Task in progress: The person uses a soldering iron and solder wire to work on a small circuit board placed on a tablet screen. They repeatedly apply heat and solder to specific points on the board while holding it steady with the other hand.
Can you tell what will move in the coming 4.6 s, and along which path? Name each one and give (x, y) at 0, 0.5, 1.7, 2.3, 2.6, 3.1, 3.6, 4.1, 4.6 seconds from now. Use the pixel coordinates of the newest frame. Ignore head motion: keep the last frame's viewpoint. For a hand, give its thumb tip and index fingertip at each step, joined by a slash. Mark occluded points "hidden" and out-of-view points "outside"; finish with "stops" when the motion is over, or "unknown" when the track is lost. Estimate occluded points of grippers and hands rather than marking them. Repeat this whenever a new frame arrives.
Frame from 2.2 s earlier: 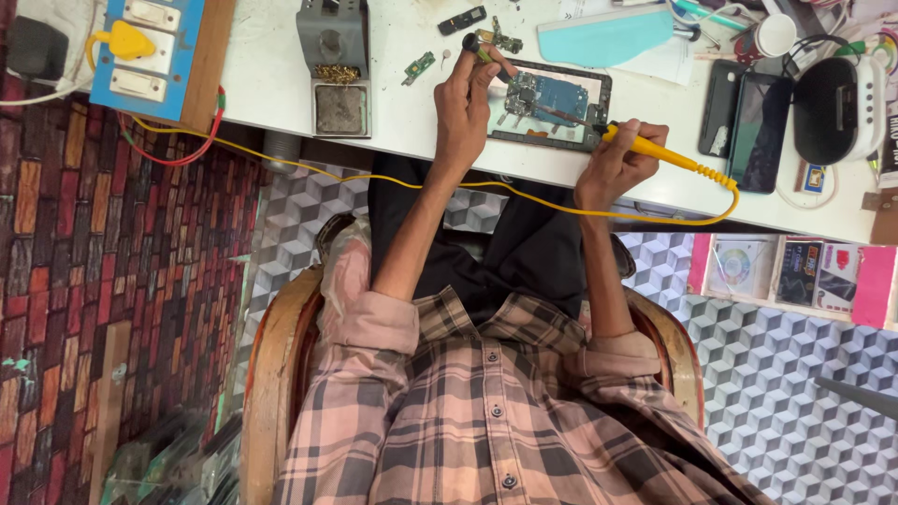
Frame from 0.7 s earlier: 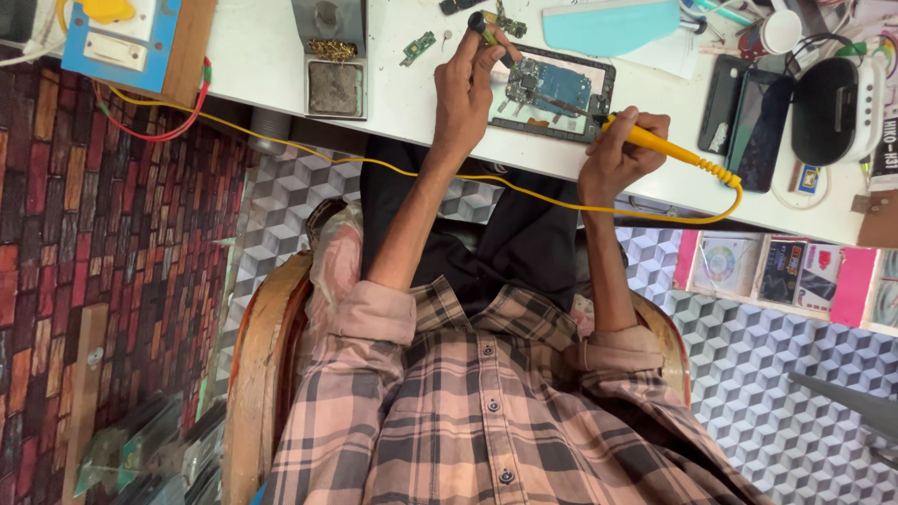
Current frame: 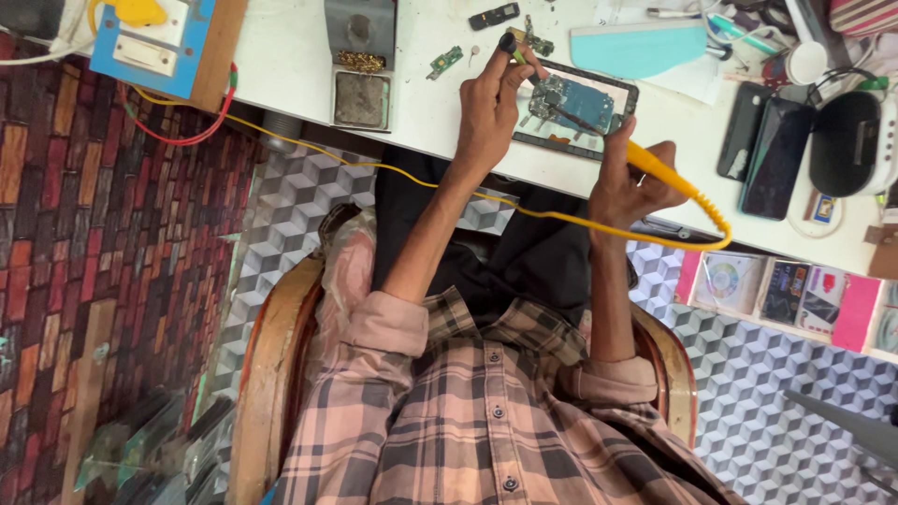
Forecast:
yellow soldering iron: (643, 159) (658, 110) (689, 140) (695, 157) (708, 147) (696, 148) (687, 152) (683, 158) (678, 164)
blue circuit board: (572, 105) (576, 107) (590, 102) (600, 116) stops
left hand: (521, 61)/(533, 46) (527, 66)/(540, 58) (534, 54)/(541, 54) (541, 63)/(549, 60) (535, 64)/(545, 59) stops
right hand: (628, 119)/(627, 163) (641, 68)/(631, 112) (708, 139)/(688, 127) (702, 152)/(691, 135) (712, 137)/(696, 123) (707, 142)/(687, 131) (706, 143)/(676, 149) (697, 141)/(674, 155) (687, 146)/(679, 154)

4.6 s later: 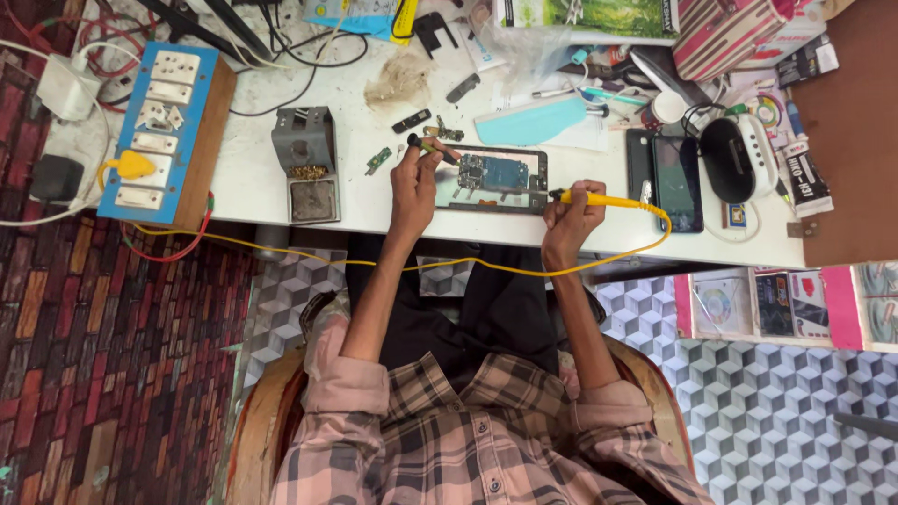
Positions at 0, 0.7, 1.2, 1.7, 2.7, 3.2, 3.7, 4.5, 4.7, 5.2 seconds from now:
yellow soldering iron: (579, 198) (572, 201) (570, 198) (555, 214) (536, 156) (563, 177) (572, 194) (566, 200) (565, 201) (550, 221)
right hand: (581, 183)/(578, 190) (570, 186)/(565, 194) (570, 184)/(563, 191) (532, 194)/(540, 200) (511, 138)/(531, 162) (540, 162)/(544, 177) (566, 180)/(571, 187) (560, 184)/(566, 195) (560, 185)/(568, 195) (534, 201)/(544, 214)

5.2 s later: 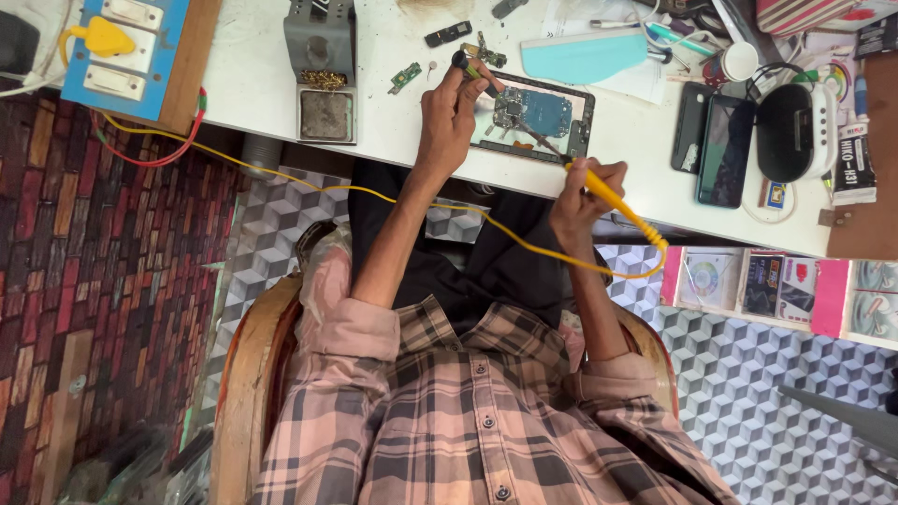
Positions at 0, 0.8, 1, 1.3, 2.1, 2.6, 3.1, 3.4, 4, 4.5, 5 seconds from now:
yellow soldering iron: (593, 182) (571, 172) (580, 149) (572, 162) (641, 144) (651, 145) (635, 149) (635, 150) (642, 146) (637, 135) (637, 133)
right hand: (581, 157)/(588, 173) (557, 137)/(568, 173) (561, 122)/(573, 158) (556, 125)/(570, 165) (659, 131)/(629, 132) (671, 128)/(641, 138) (649, 132)/(624, 139) (647, 132)/(621, 140) (653, 128)/(628, 136) (651, 118)/(624, 126) (649, 116)/(621, 123)

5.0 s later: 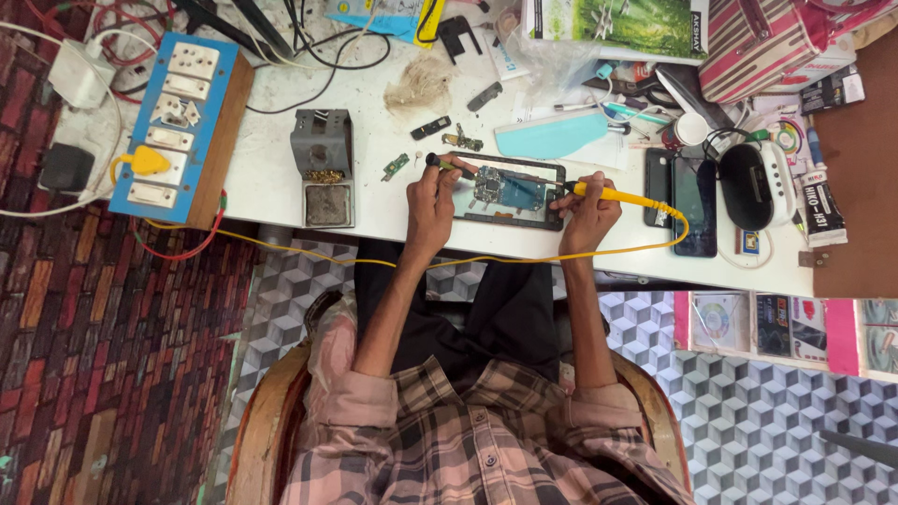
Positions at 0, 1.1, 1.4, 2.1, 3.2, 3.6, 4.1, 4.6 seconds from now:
yellow soldering iron: (595, 191) (593, 195) (588, 191) (571, 163) (612, 201) (597, 204) stops
right hand: (602, 176)/(581, 183) (595, 181)/(579, 188) (585, 172)/(573, 183) (558, 144)/(563, 177) (616, 185)/(599, 194) (601, 188)/(588, 197) stops

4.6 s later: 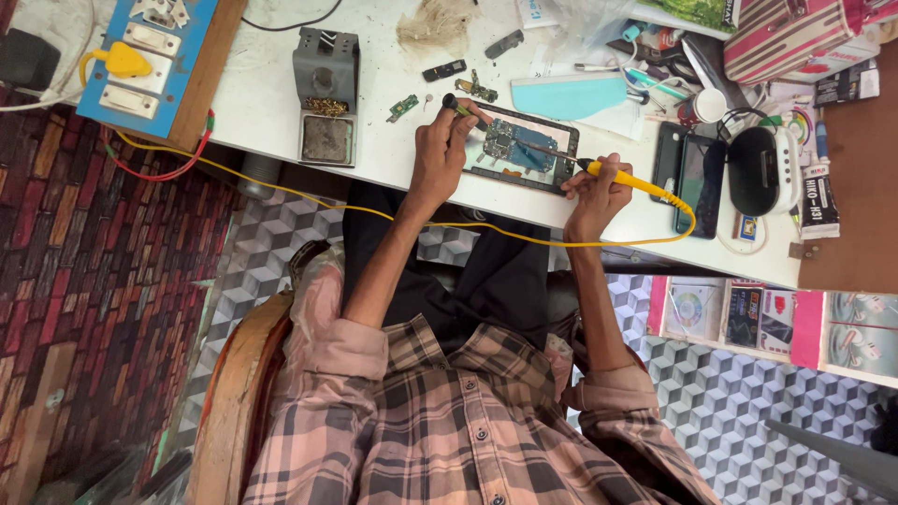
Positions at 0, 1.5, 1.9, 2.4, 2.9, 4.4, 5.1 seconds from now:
yellow soldering iron: (609, 173) (609, 175) (608, 174) (603, 178) (595, 129) (618, 171) (615, 177)
right hand: (617, 159)/(599, 166) (617, 159)/(599, 169) (618, 159)/(599, 169) (607, 162)/(597, 174) (583, 105)/(586, 141) (636, 159)/(608, 165) (633, 160)/(610, 174)

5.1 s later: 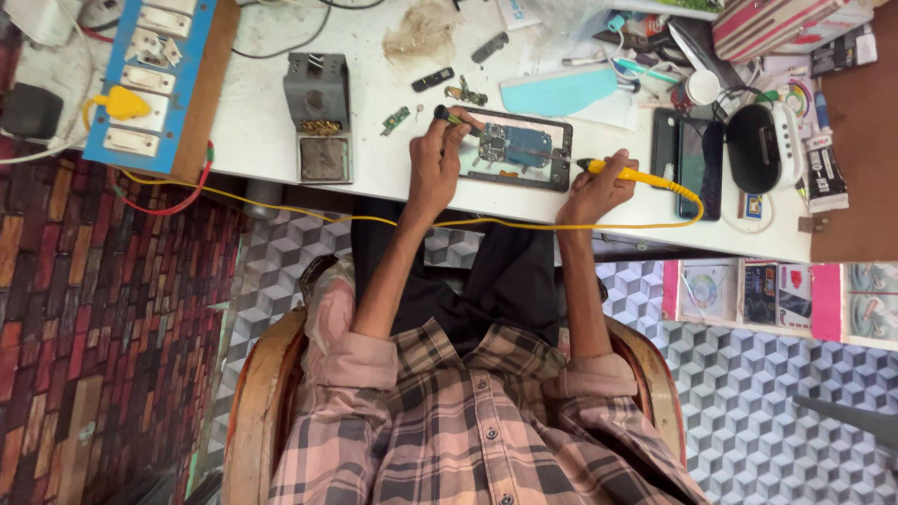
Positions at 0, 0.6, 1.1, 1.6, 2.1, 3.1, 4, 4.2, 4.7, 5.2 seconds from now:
yellow soldering iron: (612, 170) (603, 168) (605, 168) (606, 169) (604, 169) (604, 170) (606, 163) (605, 155) (592, 163) (594, 171)
right hand: (628, 151)/(606, 167) (619, 149)/(596, 166) (622, 152)/(600, 166) (624, 152)/(600, 165) (622, 155)/(599, 163) (624, 155)/(598, 163) (619, 146)/(600, 160) (616, 134)/(600, 155) (593, 146)/(585, 157) (605, 151)/(590, 166)

